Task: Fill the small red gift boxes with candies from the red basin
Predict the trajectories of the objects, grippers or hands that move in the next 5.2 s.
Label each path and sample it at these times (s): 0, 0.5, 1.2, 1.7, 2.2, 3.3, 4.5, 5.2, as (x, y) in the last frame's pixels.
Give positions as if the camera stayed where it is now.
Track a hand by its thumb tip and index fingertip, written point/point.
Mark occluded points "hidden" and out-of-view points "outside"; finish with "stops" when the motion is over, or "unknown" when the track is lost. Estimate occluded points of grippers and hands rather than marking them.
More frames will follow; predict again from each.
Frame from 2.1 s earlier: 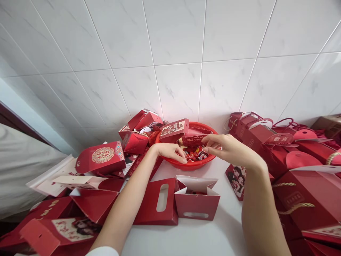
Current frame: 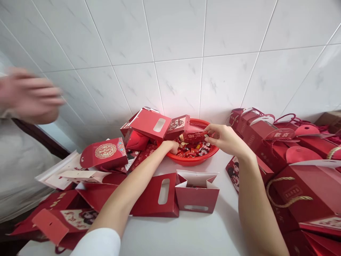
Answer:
small red gift box with window: (197, 193) (197, 193) (197, 193) (197, 193) (198, 194) (195, 169) (276, 97) hidden
handful of wrapped candies: (206, 137) (206, 137) (203, 139) (200, 149) (205, 163) hidden hidden hidden
left hand: (175, 157)/(177, 156) (180, 156)/(182, 157) (184, 144)/(186, 141) (185, 155)/(189, 156) (187, 181)/(191, 186) (185, 157)/(192, 149) (175, 179)/(182, 179) unknown
right hand: (207, 138)/(204, 136) (206, 138)/(204, 138) (200, 139)/(200, 140) (203, 154)/(200, 149) (205, 169)/(202, 164) (206, 161)/(200, 140) outside/(338, 55) unknown

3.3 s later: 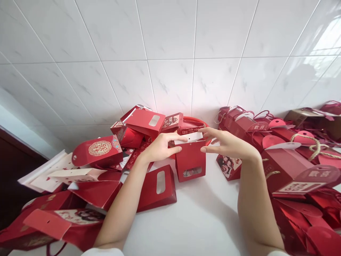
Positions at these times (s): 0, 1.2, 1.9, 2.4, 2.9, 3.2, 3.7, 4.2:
small red gift box with window: (190, 159) (252, 95) hidden hidden hidden hidden hidden hidden
small red gift box with window: (156, 188) (156, 188) (156, 188) (156, 188) (148, 193) (154, 189) (167, 168) (177, 174)
left hand: (182, 148)/(188, 141) (183, 152)/(189, 152) unknown
right hand: (201, 149)/(195, 133) (295, 62)/(288, 66) unknown

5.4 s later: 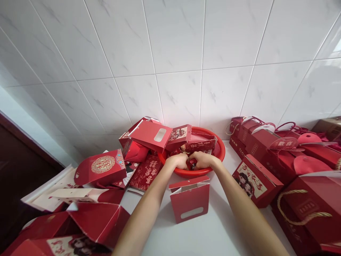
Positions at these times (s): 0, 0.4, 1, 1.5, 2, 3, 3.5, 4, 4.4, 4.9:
handful of wrapped candies: (192, 162) (196, 147) (196, 147) (195, 145) stops
left hand: (185, 172)/(186, 168) (187, 152)/(190, 152) (189, 151)/(191, 151) (190, 151)/(192, 151) (187, 142)/(188, 142) (189, 143)/(190, 140) (175, 153)/(178, 150) (179, 149)/(180, 149) (176, 163)/(178, 160) (190, 147)/(187, 145)
right hand: (196, 169)/(190, 167) (194, 151)/(194, 147) (193, 151)/(192, 147) (192, 150)/(193, 145) (195, 147)/(195, 143) (192, 148)/(194, 143) (196, 146)/(196, 141) (195, 146)/(196, 143) stops

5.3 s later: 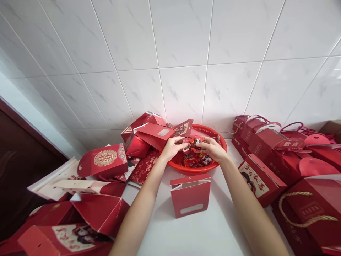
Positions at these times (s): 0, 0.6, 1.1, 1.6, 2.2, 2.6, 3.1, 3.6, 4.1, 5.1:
small red gift box with window: (191, 196) (191, 196) (192, 194) (192, 194) (191, 192) (191, 194) (199, 203) stops
handful of wrapped candies: (194, 143) (200, 139) (209, 148) (194, 162) hidden hidden hidden hidden hidden hidden
red and gold wrapped candies: hidden hidden hidden hidden hidden hidden hidden (195, 152) (195, 157) (206, 143)
left hand: (191, 144)/(189, 141) (185, 163)/(182, 160) (182, 182)/(191, 179) (178, 185)/(183, 177) (178, 185)/(187, 172) (179, 188)/(192, 179) (193, 157)/(199, 156) (185, 165)/(192, 158) (184, 167)/(190, 168) (196, 164)/(195, 161)
right hand: (195, 144)/(194, 141) (198, 140)/(196, 136) (212, 154)/(209, 148) (198, 172)/(192, 166) (195, 172)/(184, 167) (202, 156)/(197, 153) (202, 149)/(201, 150) (203, 153)/(195, 151) (199, 161)/(195, 164) (206, 151)/(204, 141)

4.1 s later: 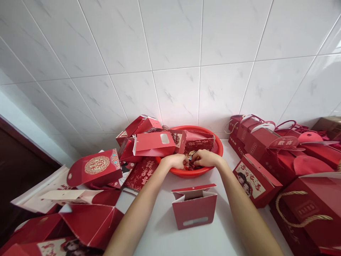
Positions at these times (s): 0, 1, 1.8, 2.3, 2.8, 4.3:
small red gift box with window: (194, 208) (194, 208) (193, 200) (195, 203) (193, 198) (189, 203)
red and gold wrapped candies: (192, 159) (198, 147) (192, 173) (197, 171) hidden hidden
red candy packet with gold lettering: hidden hidden hidden hidden outside (185, 178)
left hand: (181, 170)/(187, 170) (189, 169)/(188, 166) (182, 174)/(192, 180) (184, 188)/(195, 177) (183, 185)/(193, 176) (179, 192)/(196, 168)
right hand: (196, 164)/(192, 166) (199, 155)/(197, 144) (195, 177)/(191, 178) (198, 176)/(189, 176) unknown

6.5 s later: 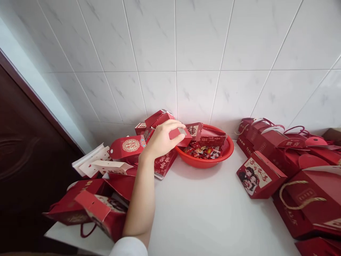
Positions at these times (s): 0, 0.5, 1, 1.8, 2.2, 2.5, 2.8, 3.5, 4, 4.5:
small red gift box with window: (178, 136) (176, 134) (179, 131) (204, 174) (205, 182) (205, 190) (202, 193) stops
handful of wrapped candies: hidden hidden hidden hidden hidden hidden (205, 151) (211, 139) (215, 135) (216, 136)
left hand: (183, 134)/(186, 129) (174, 136)/(166, 126) (170, 130)/(169, 115) (206, 156)/(213, 157) (208, 164)/(213, 165) (212, 164)/(216, 161) (205, 148)/(207, 149) (205, 158)/(203, 153) (203, 160)/(207, 158) (204, 161)/(211, 162)

